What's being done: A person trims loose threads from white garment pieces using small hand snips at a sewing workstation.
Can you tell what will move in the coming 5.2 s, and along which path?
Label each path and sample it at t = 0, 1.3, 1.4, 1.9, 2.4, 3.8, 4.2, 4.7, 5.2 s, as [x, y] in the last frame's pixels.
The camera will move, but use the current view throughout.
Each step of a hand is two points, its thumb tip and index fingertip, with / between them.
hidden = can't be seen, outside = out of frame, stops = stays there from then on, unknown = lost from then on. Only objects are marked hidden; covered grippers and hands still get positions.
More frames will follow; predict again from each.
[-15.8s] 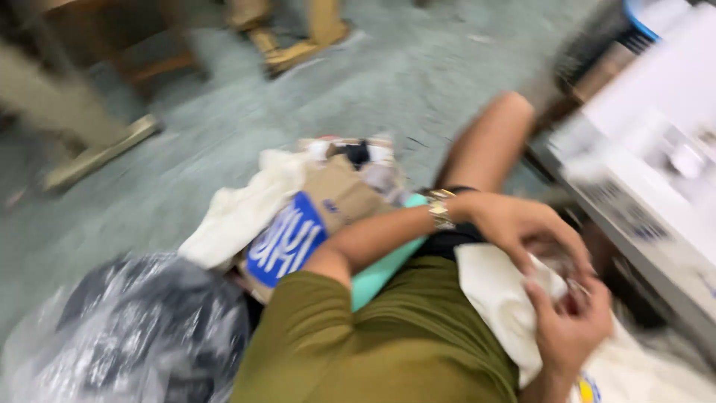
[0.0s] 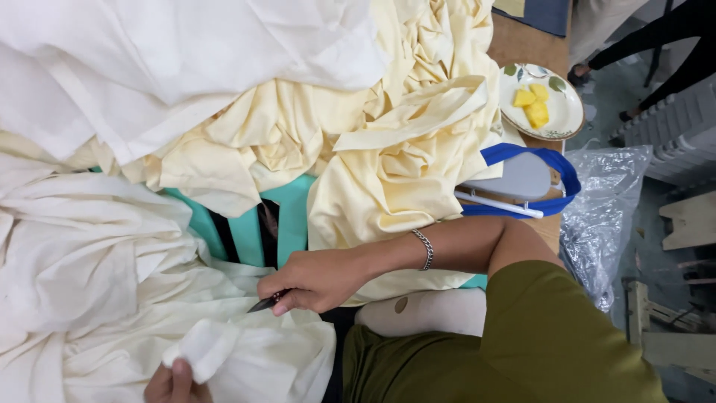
small black thread snips: [268, 301] [281, 298] [280, 297] [281, 299] [287, 307] stops
white garment piece: [246, 356] [266, 334] stops
left hand: [175, 359]/[200, 364] [233, 317]/[243, 311] [233, 317]/[244, 310] [234, 318]/[243, 311] [234, 318]/[244, 314] [235, 318]/[245, 315] [235, 318]/[244, 317] stops
right hand: [277, 310]/[289, 298] [284, 317]/[290, 299] [283, 315]/[292, 298] [284, 316]/[291, 299] [286, 319]/[304, 304] [289, 325]/[311, 304] [290, 327]/[304, 307] stops

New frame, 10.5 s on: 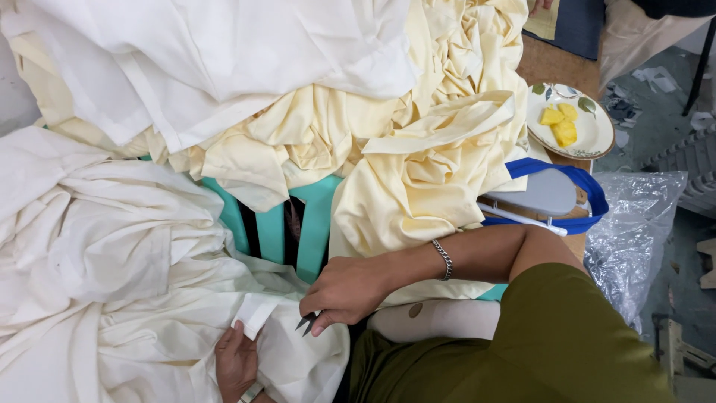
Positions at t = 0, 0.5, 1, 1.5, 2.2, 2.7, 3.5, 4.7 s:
small black thread snips: [310, 320] [312, 322] [305, 302] [300, 303] [305, 307] [306, 307] [307, 319] [312, 320]
right hand: [317, 332]/[311, 313] [318, 335]/[315, 316] [306, 318]/[307, 306] [303, 316]/[308, 305] [309, 322]/[306, 309] [308, 322]/[305, 309] [314, 334]/[308, 319] [317, 338]/[311, 323]

